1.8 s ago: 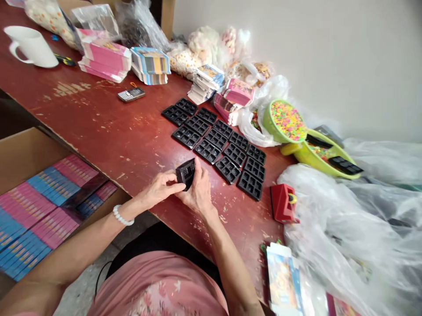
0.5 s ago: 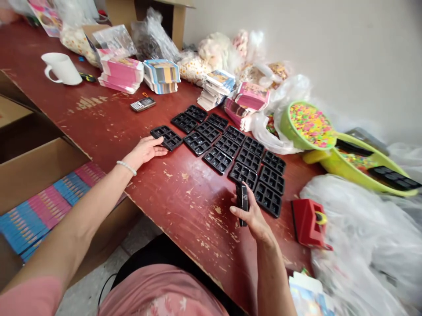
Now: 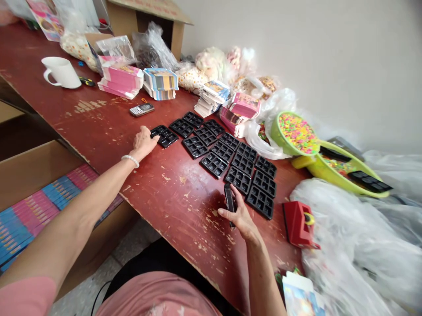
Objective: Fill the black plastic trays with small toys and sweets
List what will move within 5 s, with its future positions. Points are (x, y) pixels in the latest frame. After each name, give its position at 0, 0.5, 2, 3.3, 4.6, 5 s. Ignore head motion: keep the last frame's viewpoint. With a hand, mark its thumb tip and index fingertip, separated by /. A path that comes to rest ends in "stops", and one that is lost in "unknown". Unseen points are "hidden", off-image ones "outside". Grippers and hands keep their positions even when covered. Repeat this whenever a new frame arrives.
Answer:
stack of black plastic trays: (229, 204) (231, 202) (203, 199) (217, 205) (208, 206) (212, 195)
black plastic tray: hidden hidden (184, 199) (180, 157) stops
black plastic tray: hidden hidden hidden (186, 193) (199, 177) (199, 177)
left hand: (162, 137)/(157, 137) (190, 154)/(194, 152) (188, 201)/(182, 202) (182, 204)/(179, 204) (169, 153)/(174, 148) (167, 144)/(169, 140)
right hand: (219, 207)/(232, 184) (218, 209)/(231, 184) (194, 210)/(202, 177) (202, 215)/(214, 183) (198, 218)/(215, 189) (200, 201)/(222, 184)

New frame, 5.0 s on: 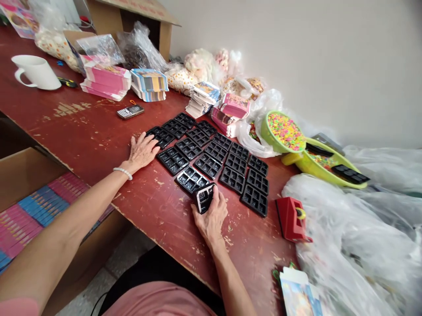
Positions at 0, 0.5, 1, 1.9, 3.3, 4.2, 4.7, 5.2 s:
stack of black plastic trays: (206, 197) (209, 193) (209, 194) (210, 193) (194, 207) (217, 199) (208, 208) (185, 216)
black plastic tray: hidden hidden hidden hidden hidden (148, 180) (142, 150) (144, 153)
left hand: (158, 147)/(159, 143) (159, 148)/(161, 141) (158, 147)/(160, 142) (172, 175)/(178, 162) (182, 216)/(175, 211) (147, 182)/(147, 179) (137, 149)/(134, 157) (182, 238)/(183, 239)
right hand: (194, 205)/(215, 186) (199, 197)/(219, 182) (199, 197)/(219, 182) (199, 198)/(219, 183) (178, 213)/(205, 196) (195, 208)/(213, 185) (191, 220)/(211, 191) (175, 229)/(196, 197)

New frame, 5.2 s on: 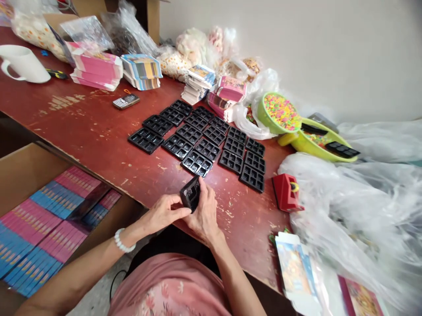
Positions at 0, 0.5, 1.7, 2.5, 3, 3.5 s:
stack of black plastic trays: (191, 194) (235, 196) (248, 198) stops
black plastic tray: hidden (198, 194) (223, 178) stops
left hand: (190, 211)/(191, 212) (202, 206)/(199, 204) (194, 184)/(201, 174) (158, 146)/(155, 135) (159, 142)/(157, 132) (164, 141)/(162, 132)
right hand: (183, 206)/(200, 177) (217, 207)/(232, 181) (247, 219)/(253, 203) (241, 223)/(244, 209) (238, 222)/(241, 208) (239, 224)/(242, 212)

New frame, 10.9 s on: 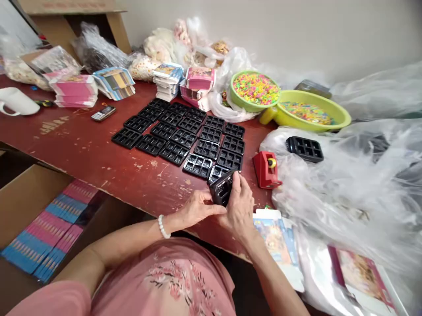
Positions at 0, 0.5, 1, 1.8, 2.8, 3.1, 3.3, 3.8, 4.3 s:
second stack of black plastic trays: (224, 188) (209, 208) (221, 205) (241, 200) (203, 194) (193, 193) (166, 199) (189, 181) (167, 186)
black plastic tray: hidden (183, 210) (202, 204) stops
black plastic tray: hidden hidden hidden (169, 194) (182, 188) stops
black plastic tray: hidden hidden hidden hidden hidden hidden hidden (96, 178) (107, 164)
left hand: (227, 208)/(219, 209) (188, 217)/(183, 219) (208, 216)/(208, 222) (169, 199)/(167, 201) (144, 183)/(142, 186) (152, 186)/(148, 195) (160, 216)/(163, 214) (119, 184)/(119, 183) (129, 174)/(125, 183)
right hand: (217, 202)/(237, 169) (197, 221)/(213, 186) unknown

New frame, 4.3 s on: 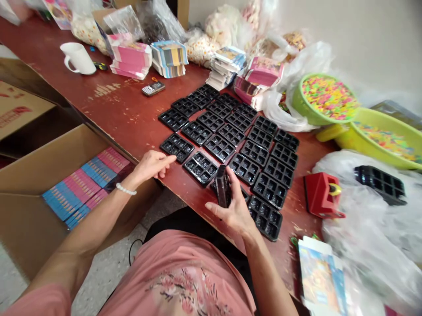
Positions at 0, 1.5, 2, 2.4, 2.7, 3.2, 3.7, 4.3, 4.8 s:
second stack of black plastic trays: (223, 187) (216, 191) (203, 204) (218, 203) (226, 202) (209, 202) (206, 201) (199, 203) (204, 206)
black plastic tray: hidden hidden hidden (163, 200) (170, 179) (136, 151) (139, 146) stops
right hand: (205, 201)/(226, 166) (199, 215)/(219, 171) (189, 220)/(208, 182) unknown

